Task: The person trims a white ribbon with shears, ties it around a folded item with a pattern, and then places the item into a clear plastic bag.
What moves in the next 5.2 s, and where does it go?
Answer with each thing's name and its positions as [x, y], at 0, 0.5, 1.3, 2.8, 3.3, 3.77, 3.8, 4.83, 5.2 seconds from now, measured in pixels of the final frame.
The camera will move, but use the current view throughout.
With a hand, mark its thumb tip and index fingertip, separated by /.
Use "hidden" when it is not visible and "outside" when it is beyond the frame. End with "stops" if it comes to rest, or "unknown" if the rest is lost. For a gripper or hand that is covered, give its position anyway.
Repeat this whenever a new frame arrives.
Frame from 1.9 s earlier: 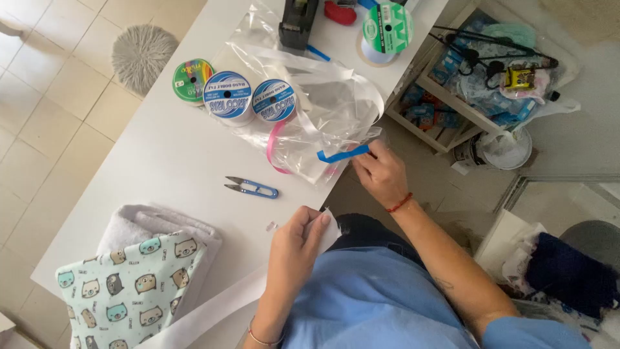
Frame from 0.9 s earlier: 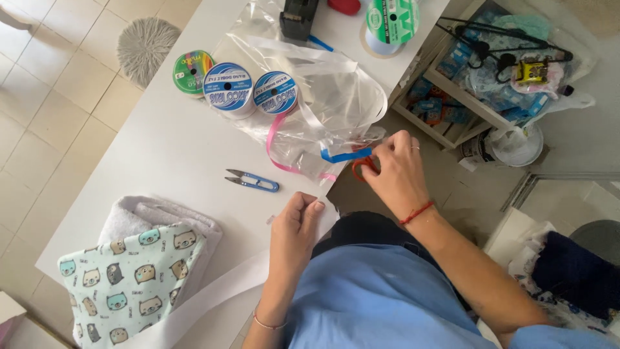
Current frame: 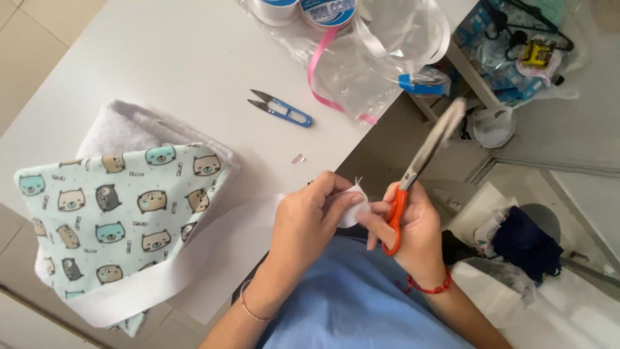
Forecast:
orange-handled shears: [407, 182] [383, 200] [338, 216] [334, 200] [343, 202] [342, 199] [343, 199] [311, 78] [204, 197]
wide white ribbon length: [199, 254] [180, 265] [175, 266] [178, 260] [182, 258] [182, 257] [182, 257] [171, 277] [176, 274]
left hand: [358, 196]/[348, 196] [337, 195]/[330, 195] [316, 186]/[295, 205] [323, 180]/[323, 193] [325, 179]/[323, 188] [331, 183]/[330, 196] [331, 183]/[330, 196] [300, 203]/[302, 200] [272, 217]/[260, 202]
right hand: [362, 216]/[387, 201] [379, 247]/[386, 212] [348, 273]/[350, 230] [344, 261]/[342, 218] [342, 259]/[345, 224] [345, 258]/[345, 217] [341, 257]/[345, 218] [371, 88]/[356, 74] [311, 211]/[293, 172]

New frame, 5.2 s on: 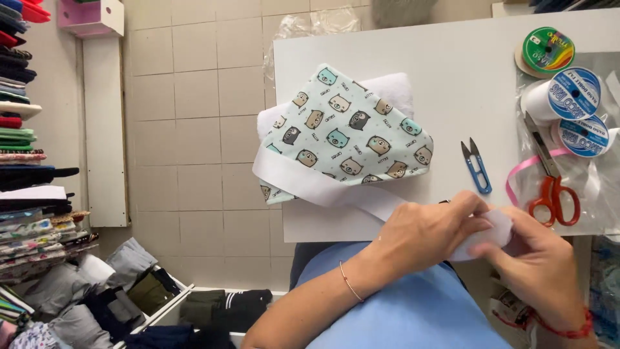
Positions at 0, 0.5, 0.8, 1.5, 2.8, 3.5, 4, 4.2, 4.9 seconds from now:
wide white ribbon length: [344, 196] [420, 236] [388, 214] [358, 218] [368, 210] [357, 203] [436, 162] [525, 168] [425, 120]
left hand: [482, 224]/[472, 209] [278, 266]/[267, 258] [295, 245]/[287, 229] [295, 235]/[286, 233] [281, 229]/[275, 232] [275, 217]/[275, 216] [270, 187]/[270, 178] [264, 184]/[268, 178] [258, 159]/[258, 136]
right hand: [472, 247]/[482, 213] outside [512, 184]/[529, 183] [428, 205]/[425, 214] [455, 196]/[462, 196] [452, 186]/[456, 186] [440, 157]/[440, 155] [437, 150]/[432, 147] [425, 128]/[423, 129]

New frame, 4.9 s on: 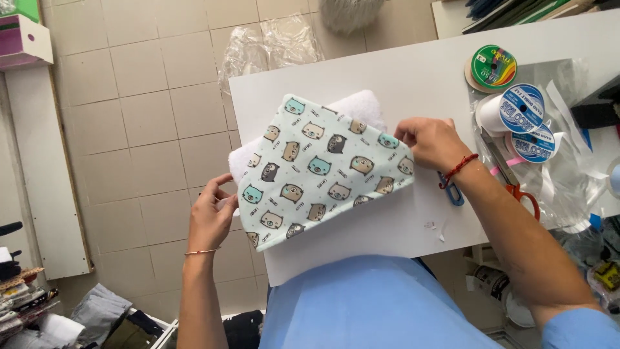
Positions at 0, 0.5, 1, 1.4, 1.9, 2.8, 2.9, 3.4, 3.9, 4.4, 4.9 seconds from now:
wide white ribbon length: [399, 142] [396, 145] [421, 168] [428, 163] [432, 164] [446, 143] [448, 144] [444, 169] [315, 189] [306, 175] [334, 167]
folded white towel with bear-print hood: [319, 166] [322, 176] [327, 189] stops
left hand: [237, 200]/[233, 176] [236, 185]/[244, 169] [227, 214]/[230, 208] [177, 232]/[173, 248] [134, 253]/[139, 255] [123, 250]/[121, 267] [125, 246]/[125, 260] [86, 249]/[138, 213] [347, 189]/[341, 171] [343, 167]/[340, 167] [333, 163]/[326, 165]
right hand: [399, 146]/[397, 147] [395, 146]/[389, 158] [441, 160]/[435, 158] [482, 155]/[475, 153] [510, 141]/[511, 138] [548, 85]/[543, 85] [544, 88]/[539, 88] [500, 122]/[486, 111] [323, 187]/[314, 185] [359, 151]/[321, 119] [355, 174]/[349, 164]

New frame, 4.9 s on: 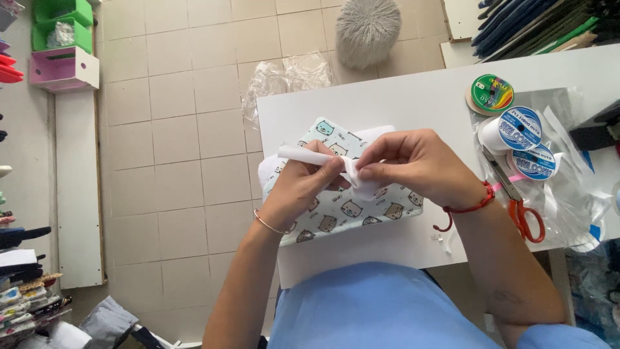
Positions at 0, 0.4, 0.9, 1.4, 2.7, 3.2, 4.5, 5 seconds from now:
orange-handled shears: [512, 194] [512, 194] [512, 194] [516, 206] [406, 207] stops
wide white ribbon length: [344, 167] [349, 175] [404, 183] [400, 182] [373, 168] stops
left hand: [343, 162]/[337, 167] [357, 181]/[344, 180] [390, 194]/[386, 196] [391, 184]/[381, 200] [388, 170]/[379, 180] [393, 175]/[382, 186] [394, 170]/[387, 175] [392, 166]/[386, 171]
right hand: [362, 172]/[357, 164] [367, 180]/[364, 170] [467, 192]/[468, 181] [514, 242]/[526, 211] [389, 258]/[394, 228] [394, 261]/[394, 222] [389, 253]/[393, 219] [386, 250]/[392, 220]

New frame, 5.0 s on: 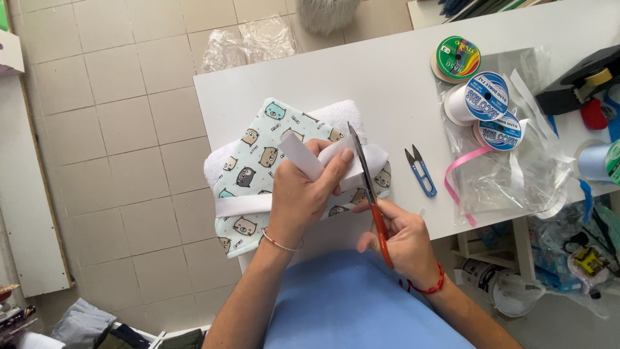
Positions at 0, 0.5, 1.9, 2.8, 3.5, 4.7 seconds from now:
orange-handled shears: [370, 191] [366, 185] [369, 183] [443, 159] [431, 155] [431, 155]
wide white ribbon length: [331, 155] [330, 155] [333, 156] [331, 170] [349, 185] [343, 176]
left hand: [348, 153]/[344, 158] [348, 152]/[344, 160] [350, 156]/[348, 160] [337, 162]/[333, 180] [348, 212]/[342, 205] [337, 183]/[335, 187]
right hand: [350, 244]/[357, 208] [348, 241]/[354, 201] [346, 231]/[355, 194] [447, 190]/[451, 165] [401, 159]/[395, 146] [389, 109]/[379, 99]

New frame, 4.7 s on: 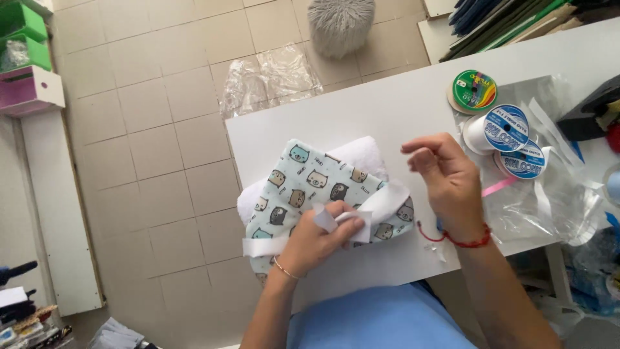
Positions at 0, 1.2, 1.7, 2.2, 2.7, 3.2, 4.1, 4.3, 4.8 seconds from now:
wide white ribbon length: [366, 215] [342, 202] [330, 206] [327, 229] [313, 212] [307, 222] [307, 231] [311, 233] [304, 212]
left hand: [361, 222]/[358, 225] [325, 200]/[317, 211] [317, 208]/[304, 216] [315, 215]/[297, 213] [329, 232]/[312, 246] [308, 243]/[290, 252] [293, 274]/[309, 273] [300, 280]/[313, 277] [285, 210]/[302, 198]
right hand: [408, 154]/[397, 143] [370, 184]/[370, 181] [348, 168]/[354, 140] [351, 246]/[349, 255] [317, 203]/[310, 188] [321, 181]/[316, 173] [311, 176]/[306, 173] [309, 181]/[305, 174] [301, 180]/[295, 175]

